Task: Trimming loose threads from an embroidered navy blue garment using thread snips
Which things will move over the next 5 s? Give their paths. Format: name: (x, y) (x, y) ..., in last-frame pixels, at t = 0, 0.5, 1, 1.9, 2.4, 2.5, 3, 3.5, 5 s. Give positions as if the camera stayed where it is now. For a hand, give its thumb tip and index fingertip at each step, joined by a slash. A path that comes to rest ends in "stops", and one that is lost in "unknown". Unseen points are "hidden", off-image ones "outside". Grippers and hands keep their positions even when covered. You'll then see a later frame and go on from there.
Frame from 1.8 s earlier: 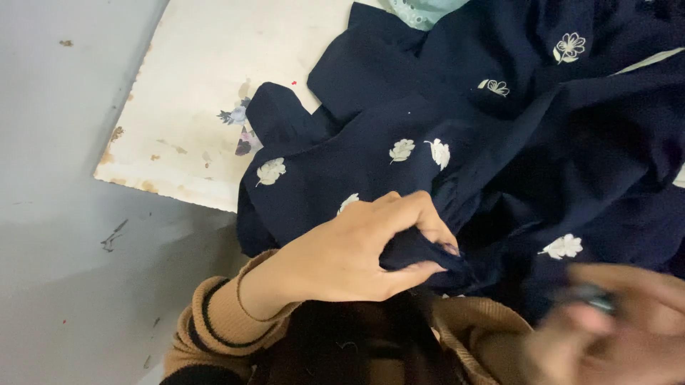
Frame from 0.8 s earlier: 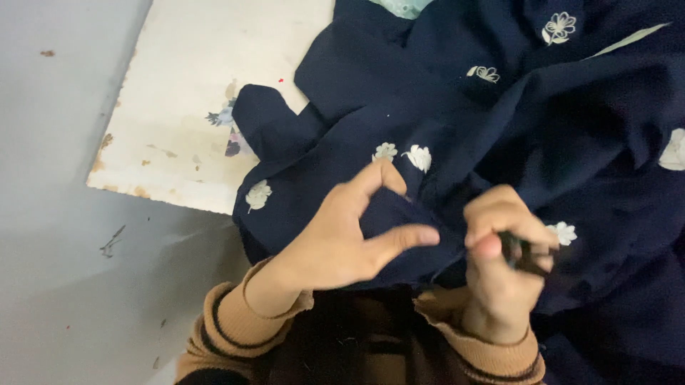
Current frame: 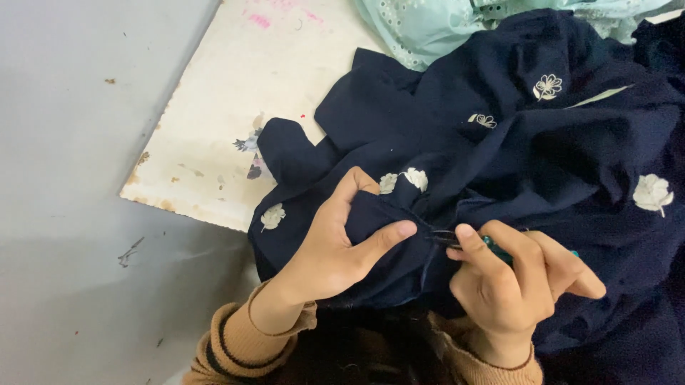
navy blue embroidered garment: (455, 203) (453, 210) (456, 205) (454, 205) (453, 203) (450, 203) (443, 204) (450, 203) (422, 198)
teal-handled thread snips: (490, 246) (544, 294) (516, 281) (540, 283) (510, 262) (513, 297) (507, 292) (556, 291) (534, 302)
left hand: (409, 222)/(375, 211) (411, 227)/(378, 212) (399, 216)/(380, 212) (386, 209)/(375, 209) (394, 215)/(379, 222) (402, 218)/(384, 226) (402, 226)/(375, 231) (410, 232)/(386, 237) (382, 291)/(368, 299)
right hand: (494, 231)/(460, 233) (507, 285)/(537, 254) (478, 252)/(490, 248) (508, 283)/(529, 251) (509, 259)/(497, 246) (479, 297)/(500, 259) (485, 320)/(497, 262) (527, 306)/(549, 252) (499, 302)/(496, 297)

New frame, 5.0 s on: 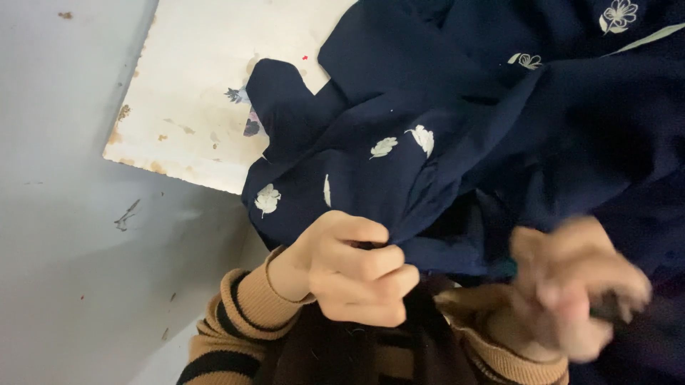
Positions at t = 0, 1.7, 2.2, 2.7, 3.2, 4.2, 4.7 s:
navy blue embroidered garment: (460, 171) (438, 189) (405, 184) (409, 198) (422, 209) (413, 214) (410, 216)
teal-handled thread snips: (594, 303) hidden (469, 286) (544, 352) (516, 354) (501, 334) (472, 329)
left hand: (406, 289)/(387, 293) (344, 272)/(326, 263) (339, 268)/(348, 268) (388, 314)/(398, 315) (401, 331)/(392, 333) (380, 330)/(378, 341) (357, 352)/(357, 357)
right hand: (547, 300)/(541, 291) (593, 213)/(558, 227) (455, 253)/(450, 243) (490, 328)/(494, 295) (466, 322)/(459, 317) (486, 328)/(486, 313) (456, 327)/(456, 309)

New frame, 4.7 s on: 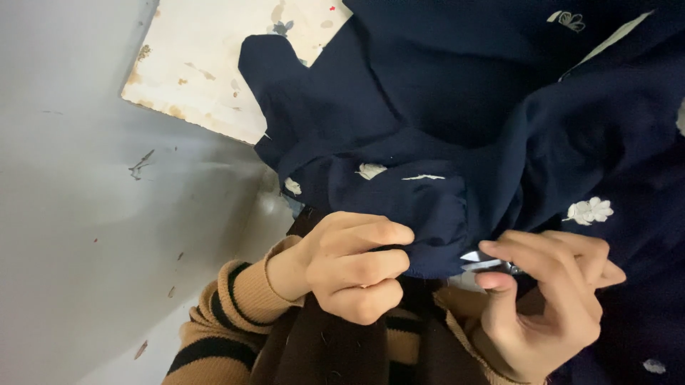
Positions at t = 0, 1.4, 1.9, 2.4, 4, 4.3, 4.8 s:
navy blue embroidered garment: (449, 144) (477, 126) (632, 149) (517, 16) (445, 137) (420, 159) (504, 152)
teal-handled thread snips: (503, 265) outside hidden hidden (655, 164) (612, 131) hidden
left hand: (386, 278)/(383, 286) (321, 122)/(306, 107) outside outside (428, 88)/(384, 37) (421, 99)/(398, 26) (444, 124)/(443, 125)
right hand: (488, 261)/(485, 249) (646, 158)/outside unknown

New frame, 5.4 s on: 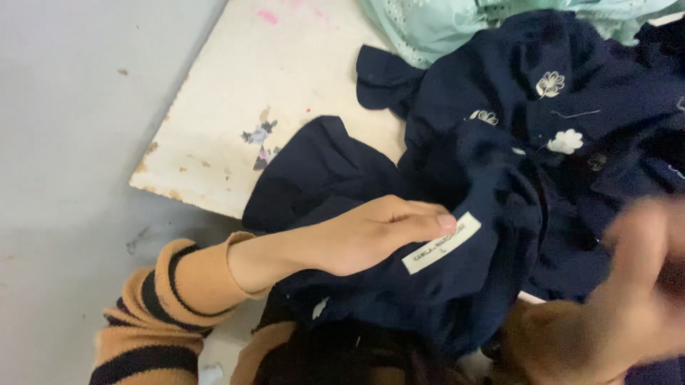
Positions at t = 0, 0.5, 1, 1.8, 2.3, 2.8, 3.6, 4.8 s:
navy blue embroidered garment: (428, 235) (423, 225) (416, 228) (386, 247) (485, 217) (384, 185) (393, 186) (372, 162)
teal-handled thread snips: hidden (519, 281) (502, 272) (483, 315) hidden hidden (549, 234) (502, 202)
left hand: (452, 220)/(414, 244) (448, 226)/(433, 225) (444, 221)/(431, 229) (432, 235)/(401, 239) (421, 145)/(446, 144) unknown
right hand: (641, 206)/(611, 250) (495, 249)/(477, 265) (490, 242)/(475, 264) (503, 290)/(506, 284) unknown

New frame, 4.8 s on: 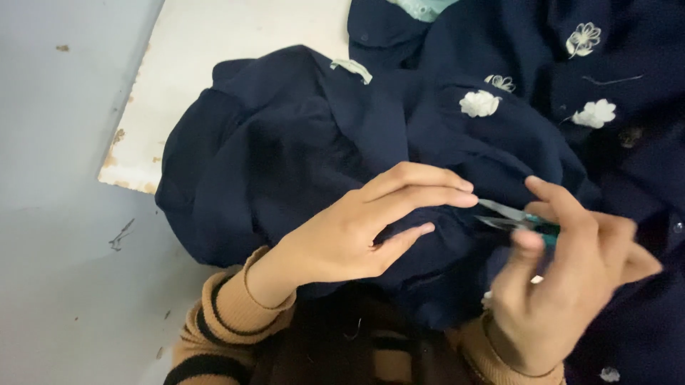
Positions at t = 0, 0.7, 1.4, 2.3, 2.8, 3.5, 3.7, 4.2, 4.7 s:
navy blue embroidered garment: (369, 176) (381, 182) (411, 175) (379, 174) (394, 185) (476, 199) (472, 200) (467, 203) (467, 205)
teal-handled thread snips: (530, 222) (550, 282) (545, 285) (483, 225) (650, 233) (476, 278) (536, 279) (517, 258) (587, 267)
left hand: (432, 235)/(471, 199) (407, 216)/(436, 138) (452, 235)/(456, 238) (401, 213)/(379, 198) (394, 209)/(390, 221) (416, 170)/(375, 198) (424, 204)/(424, 205) (427, 237)/(437, 237) (424, 238)/(436, 240)
right hand: (534, 232)/(534, 182) (489, 261)/(515, 217) (496, 259)/(515, 248) (461, 211)/(472, 197) (622, 191)/(608, 201) (427, 267)/(453, 235) (480, 246)/(477, 242) (453, 231)/(452, 232) (537, 280)/(533, 276)

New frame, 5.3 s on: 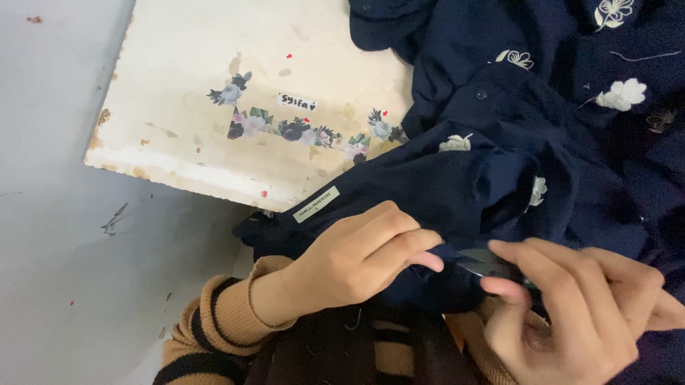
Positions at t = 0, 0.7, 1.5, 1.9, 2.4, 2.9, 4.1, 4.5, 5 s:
navy blue embroidered garment: (471, 203) (460, 204) (465, 207) (475, 199) (469, 188) (465, 200) (459, 197) (473, 197) (479, 199)
teal-handled thread snips: (508, 269) (490, 266) (498, 209) (550, 239) (476, 265) (574, 291) (636, 261) (555, 226) (470, 290)
left hand: (446, 257)/(434, 242) (440, 259)/(426, 244) (410, 229)/(425, 224) (395, 191)/(419, 195) (409, 213)/(416, 208) (405, 226)/(416, 230) (382, 200)/(399, 208) (382, 195)/(350, 206) (415, 210)/(362, 227)
right hand: (501, 255)/(498, 250) (491, 255)/(488, 255) (453, 215)/(465, 194) (506, 194)/(498, 187) (437, 210)/(446, 204) (518, 243)/(510, 244) (584, 206)/(586, 209) (505, 203)/(503, 210) (432, 237)/(450, 231)

